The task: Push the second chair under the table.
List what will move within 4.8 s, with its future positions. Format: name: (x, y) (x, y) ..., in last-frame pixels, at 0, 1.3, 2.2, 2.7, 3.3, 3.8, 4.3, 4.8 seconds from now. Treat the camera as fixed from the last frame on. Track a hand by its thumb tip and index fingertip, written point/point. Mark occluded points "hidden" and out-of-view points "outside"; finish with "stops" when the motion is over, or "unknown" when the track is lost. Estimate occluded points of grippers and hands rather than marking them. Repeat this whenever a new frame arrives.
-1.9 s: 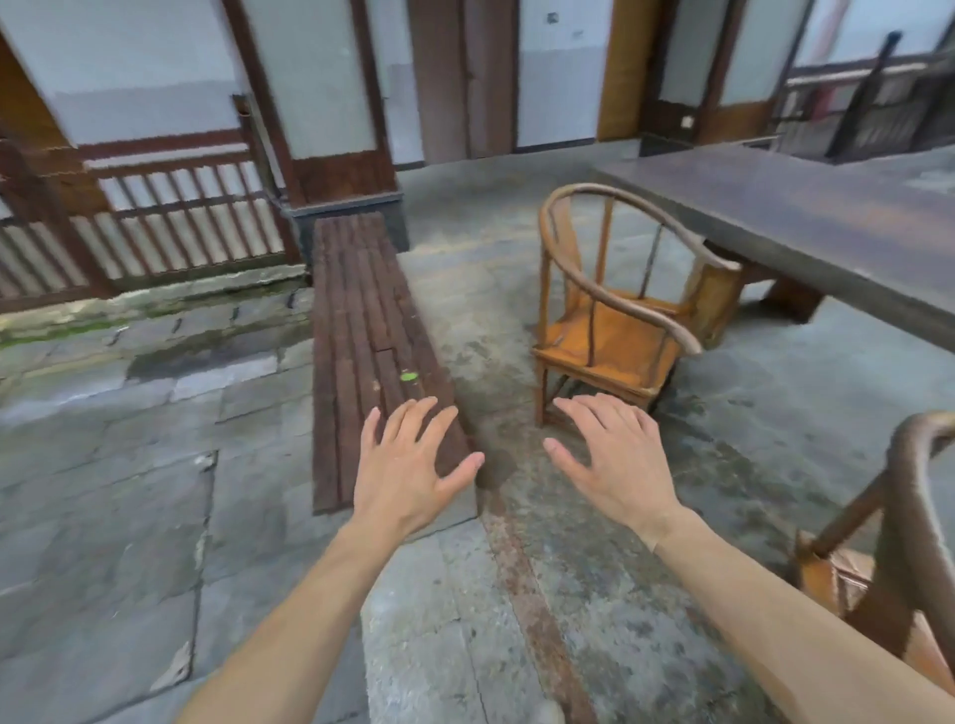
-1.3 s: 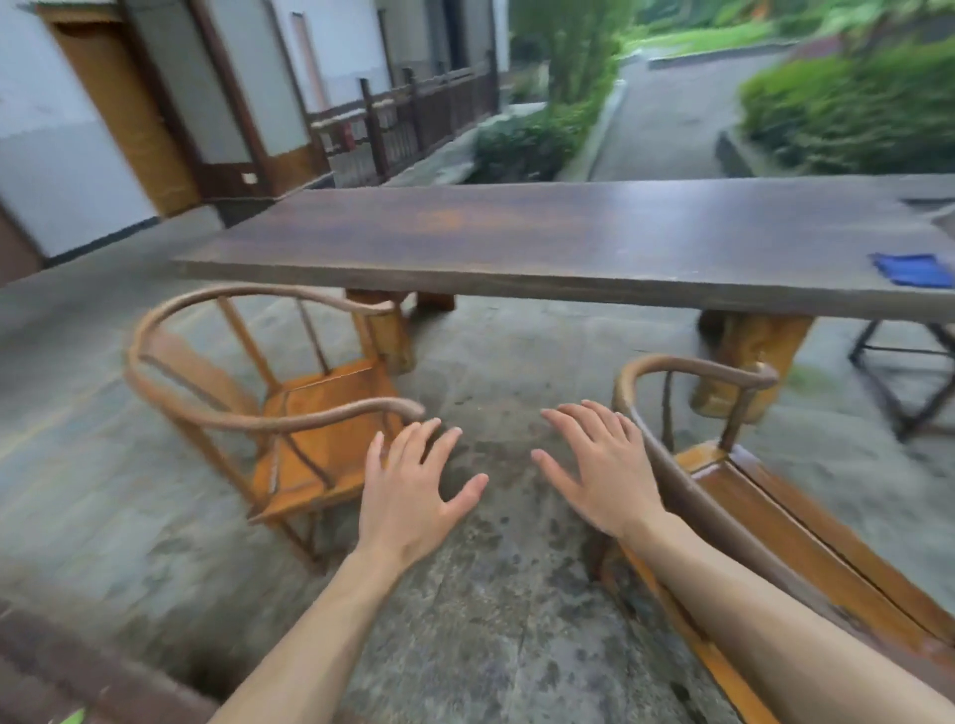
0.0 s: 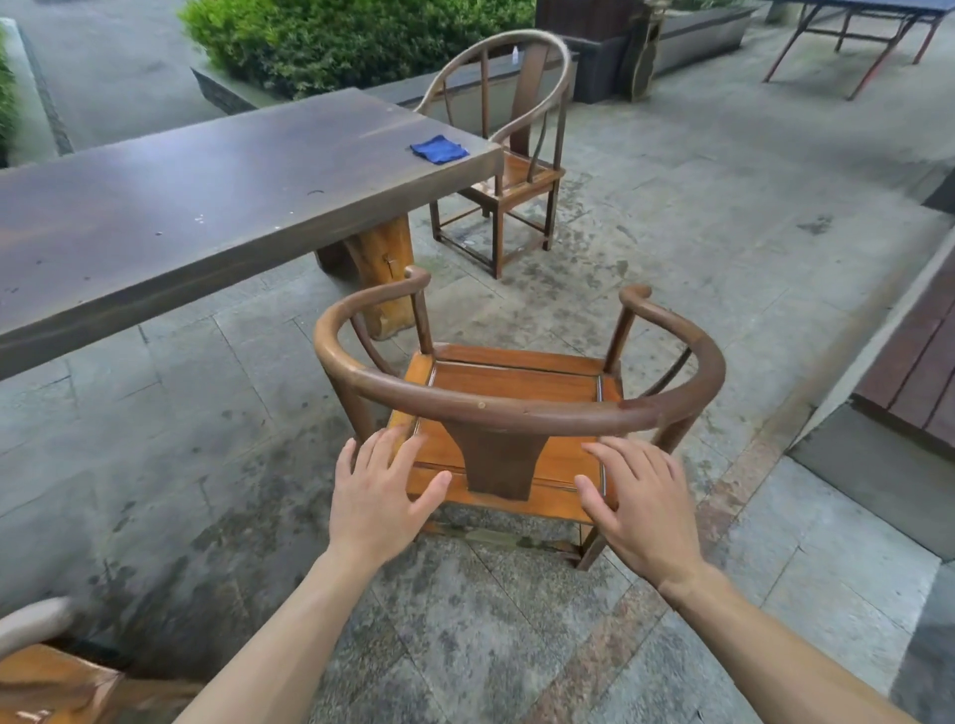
wooden horseshoe-back armchair with darker frame: (510, 418) (503, 431) (514, 415) (513, 387) (501, 354) (489, 338) (489, 338) (505, 346)
left hand: (440, 473)/(422, 443) (444, 476)/(438, 447) (463, 455)/(448, 426) (474, 431)/(453, 407) (477, 402)/(448, 386) (469, 387)/(439, 376) (469, 385)/(443, 374) (485, 399)/(462, 385)
right hand: (582, 479)/(588, 455) (551, 491)/(564, 471) (566, 455)/(574, 436) (564, 413)/(568, 395) (548, 371)/(547, 355) (533, 350)/(530, 335) (532, 345)/(529, 328) (544, 365)/(540, 348)

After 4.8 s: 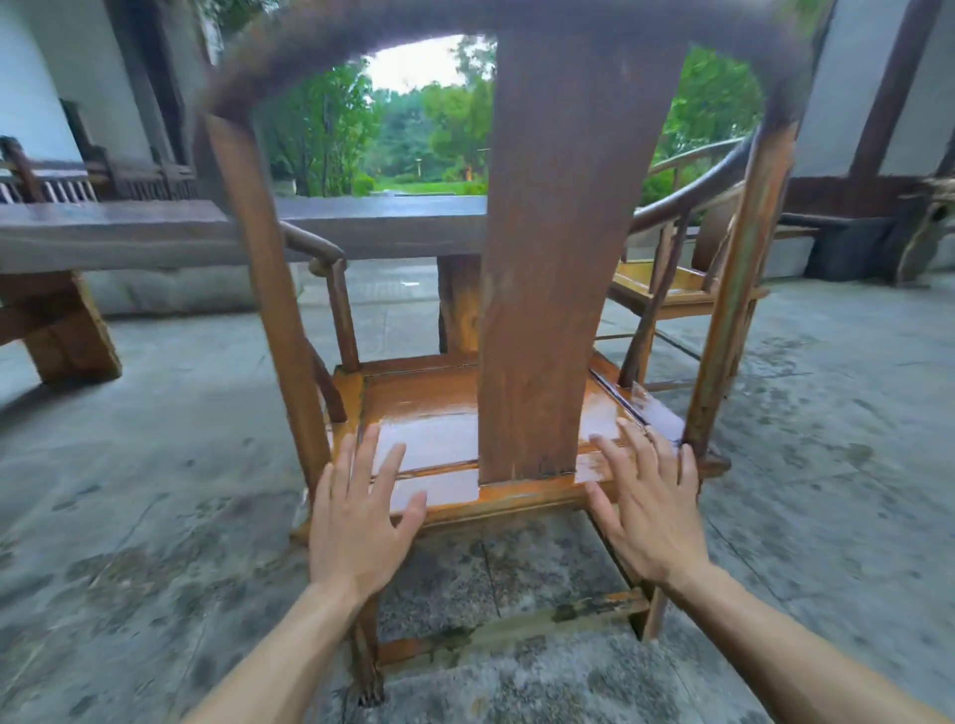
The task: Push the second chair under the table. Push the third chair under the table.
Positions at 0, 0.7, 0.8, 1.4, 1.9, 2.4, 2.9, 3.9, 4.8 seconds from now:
wooden horseshoe-back armchair with darker frame: (507, 396) (482, 396) stops
left hand: (413, 489)/(393, 444) outside unknown
right hand: (591, 476)/(598, 439) outside unknown

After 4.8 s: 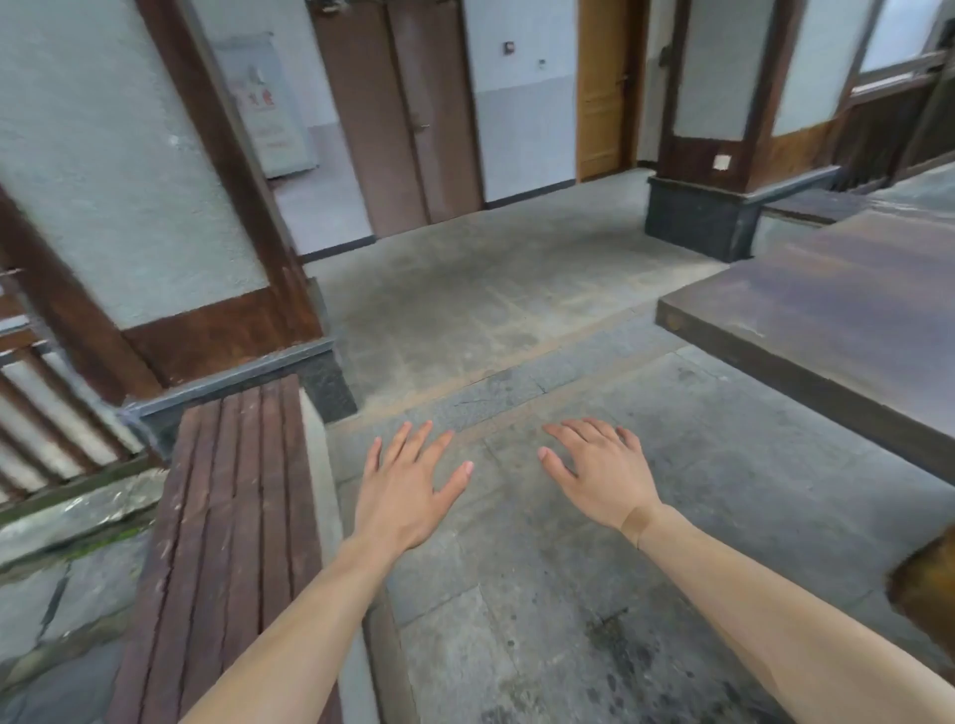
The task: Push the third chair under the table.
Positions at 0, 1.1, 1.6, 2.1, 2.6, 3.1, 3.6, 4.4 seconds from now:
left hand: (475, 453)/(460, 414) outside (857, 696)/(885, 722) outside outside outside outside outside
right hand: (554, 444)/(555, 425) outside outside outside outside outside outside outside

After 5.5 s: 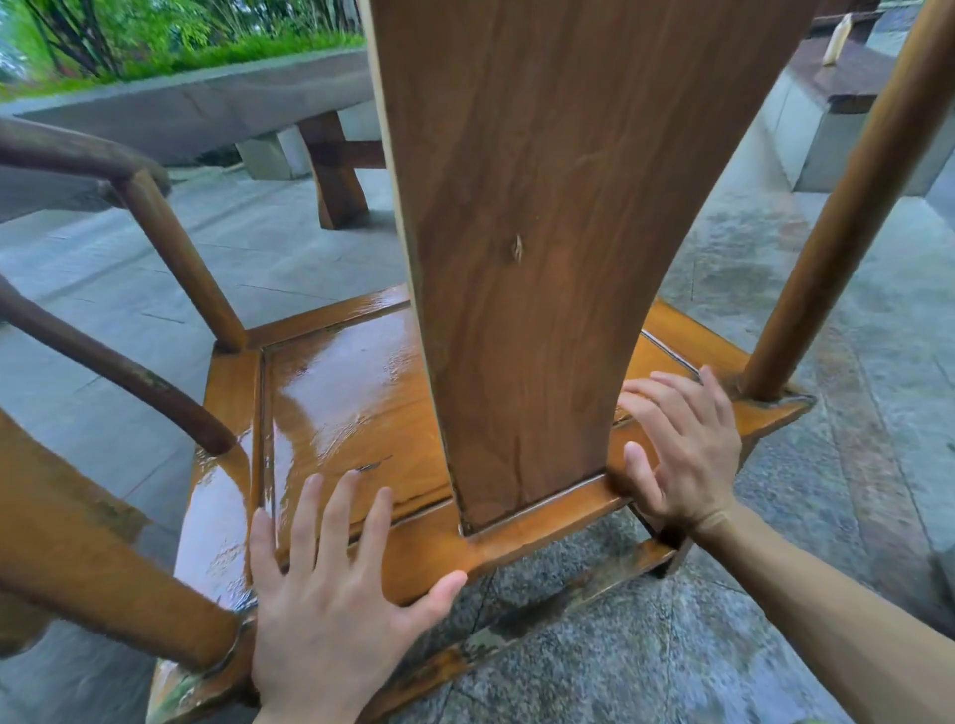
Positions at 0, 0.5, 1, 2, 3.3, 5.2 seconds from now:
orange wooden horseshoe-back armchair: (463, 396) (456, 391) (451, 379) (445, 380) (433, 406) (438, 363)
left hand: (453, 576)/(374, 511) (452, 570)/(379, 512) (457, 563)/(382, 519) (434, 562)/(392, 464) (464, 583)/(388, 485) (450, 493)/(383, 419)
right hand: (631, 430)/(621, 396) (626, 436)/(615, 399) (627, 443)/(615, 402) (633, 432)/(612, 387) (646, 462)/(641, 421) (647, 305)/(717, 284)

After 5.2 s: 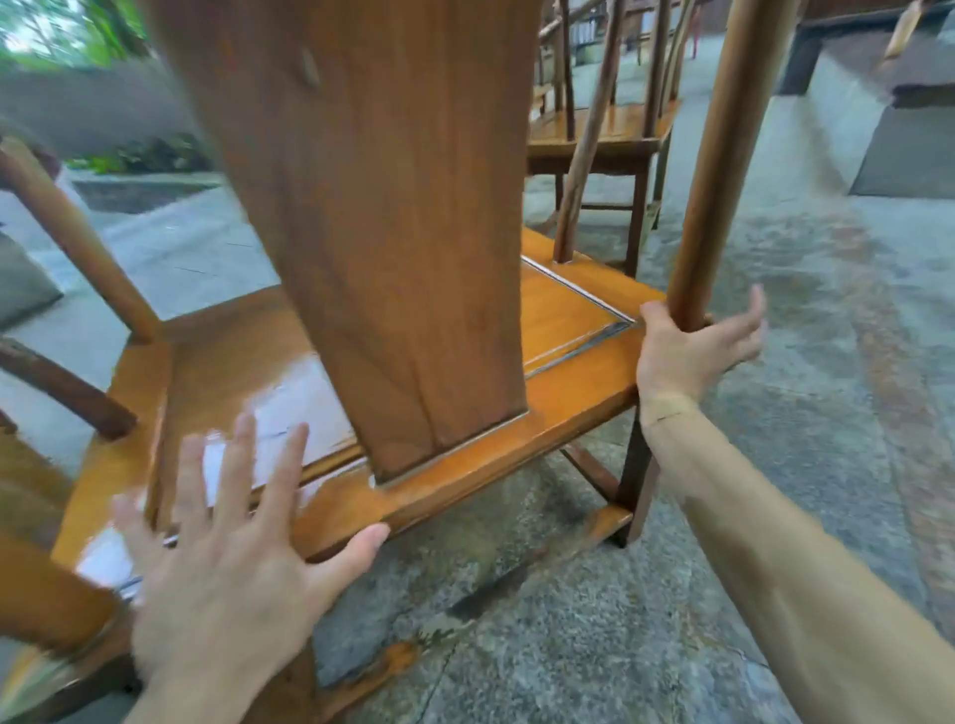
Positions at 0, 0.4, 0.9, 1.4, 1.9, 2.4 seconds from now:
orange wooden horseshoe-back armchair: (373, 366) (378, 327) (398, 280) (418, 267) (425, 258) (416, 238)
left hand: (368, 533)/(293, 433) (404, 494)/(316, 409) (472, 393)/(389, 357) (483, 380)/(397, 353) (509, 317)/(424, 295) (505, 306)/(420, 286)
right hand: (645, 303)/(738, 278) (578, 290)/(626, 224) (551, 261)/(563, 206) (554, 250)/(559, 199) (548, 235)/(549, 190) (581, 221)/(582, 181)

